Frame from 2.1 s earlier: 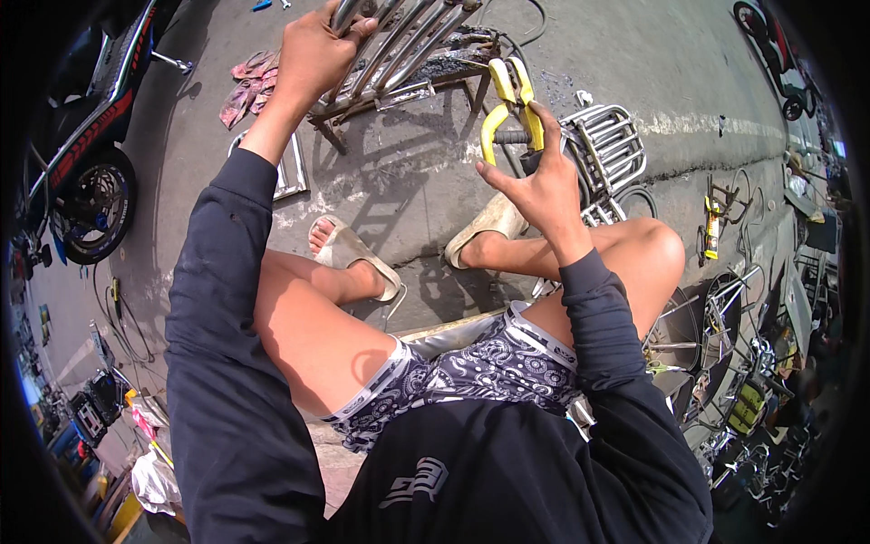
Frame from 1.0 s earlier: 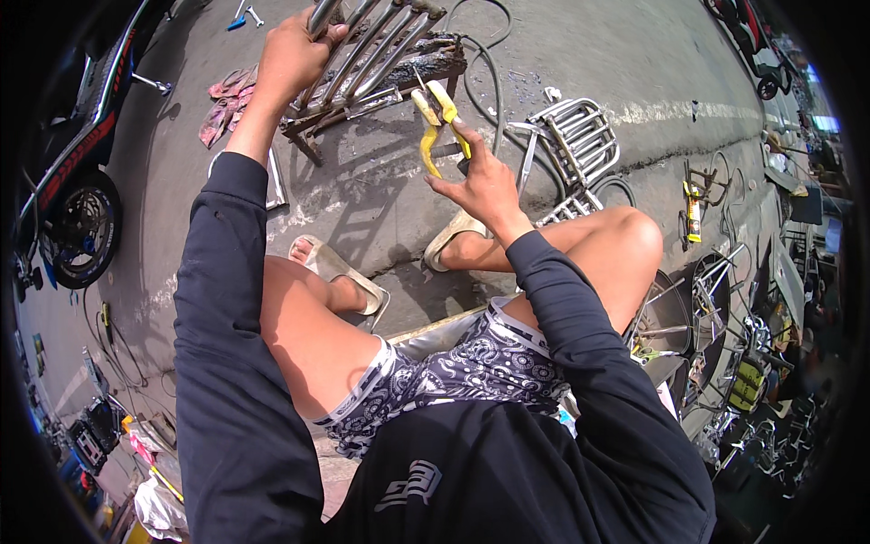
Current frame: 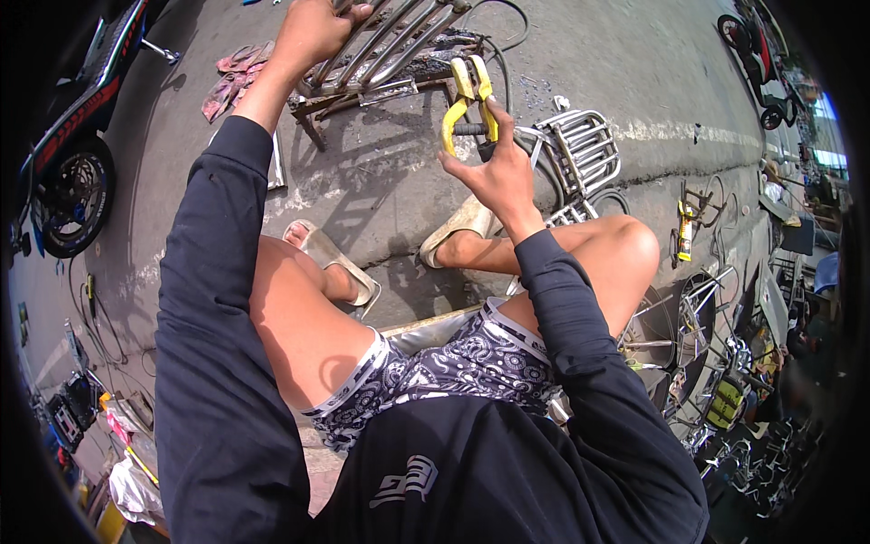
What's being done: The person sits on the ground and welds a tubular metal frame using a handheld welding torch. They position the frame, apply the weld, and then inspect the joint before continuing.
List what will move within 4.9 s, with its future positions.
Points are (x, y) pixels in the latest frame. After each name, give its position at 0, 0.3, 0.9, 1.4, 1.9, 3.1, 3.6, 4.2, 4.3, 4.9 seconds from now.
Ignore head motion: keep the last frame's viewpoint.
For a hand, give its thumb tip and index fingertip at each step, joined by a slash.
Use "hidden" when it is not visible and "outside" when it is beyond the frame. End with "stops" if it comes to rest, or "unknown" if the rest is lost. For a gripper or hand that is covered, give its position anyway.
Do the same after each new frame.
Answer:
yellow welding electrode holder: (470, 107) (470, 107) (472, 121) (427, 139) (418, 139) (409, 146) stops
tubular metal rack frame: (381, 35) (380, 35) (383, 41) (368, 68) (358, 76) stops
left hand: (364, 7)/(345, 8) (365, 7)/(346, 8) (367, 14)/(352, 8) (386, 22)/(385, 10) (390, 22)/(391, 12) (407, 17)/(395, 15) (406, 17)/(395, 22) stops
right hand: (445, 160)/(492, 104) (444, 159)/(492, 103) (445, 178)/(494, 113) (406, 207)/(451, 130) (398, 205)/(440, 128) (394, 213)/(430, 139) stops

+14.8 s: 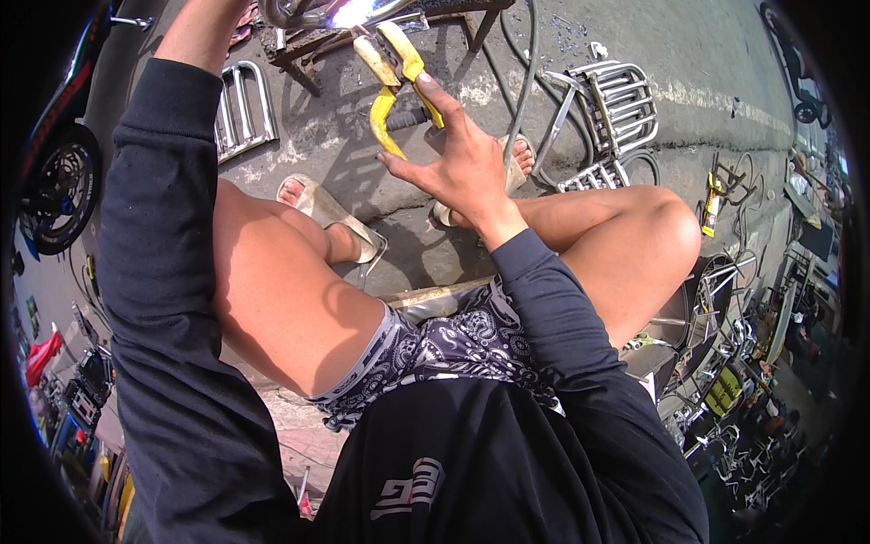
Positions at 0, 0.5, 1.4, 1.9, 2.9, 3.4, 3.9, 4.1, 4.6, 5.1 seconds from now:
yellow welding electrode holder: (402, 90) (444, 91) (398, 97) (395, 95) (402, 86) (410, 78) (407, 81) (406, 82) (409, 80) (399, 83)
tubular metal rack frame: (333, 8) (331, 9) (360, 7) (360, 7) (353, 8) (350, 8) (347, 8) (346, 8) (339, 11) (337, 10)
right hand: (390, 165)/(428, 82) (409, 174)/(480, 86) (377, 182)/(429, 86) (377, 181)/(425, 80) (377, 178)/(433, 73) (378, 173)/(443, 64) (378, 175)/(437, 67) (379, 173)/(434, 68) (376, 172)/(439, 66) (375, 174)/(427, 71)

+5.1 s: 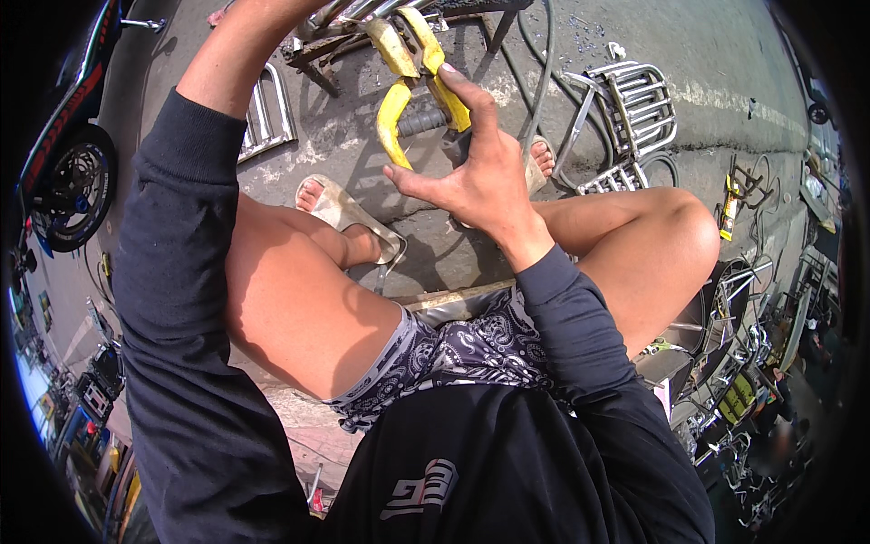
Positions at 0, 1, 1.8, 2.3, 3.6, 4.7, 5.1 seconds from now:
yellow welding electrode holder: (419, 86) (419, 83) (407, 83) (405, 82) (397, 84) stops
tubular metal rack frame: (353, 11) (347, 13) (341, 10) (336, 12) (330, 9) stops
right hand: (396, 177)/(447, 73) (392, 174)/(451, 69) (387, 174)/(434, 75) (384, 172)/(434, 72) (381, 168)/(423, 74) (377, 166)/(418, 73) (373, 163)/(424, 68)

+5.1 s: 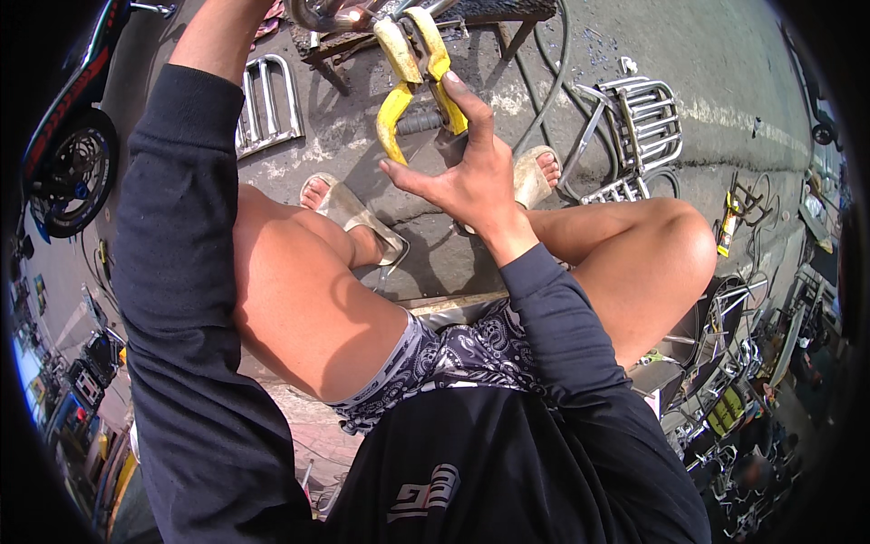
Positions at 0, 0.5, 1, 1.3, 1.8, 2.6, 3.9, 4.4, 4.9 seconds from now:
yellow welding electrode holder: (419, 87) (413, 90) (412, 88) (414, 87) (410, 88) (427, 82) (401, 103) (399, 106) (394, 109)
tubular metal rack frame: (351, 10) (351, 10) (352, 10) (351, 11) (351, 9) (359, 7) (403, 5) stops
right hand: (388, 170)/(448, 79) (391, 172)/(439, 83) (390, 171)/(440, 82) (388, 171)/(443, 78) (388, 170)/(435, 82) (390, 170)/(466, 82) (374, 197)/(438, 93) (371, 198)/(434, 97) (372, 201)/(430, 104)

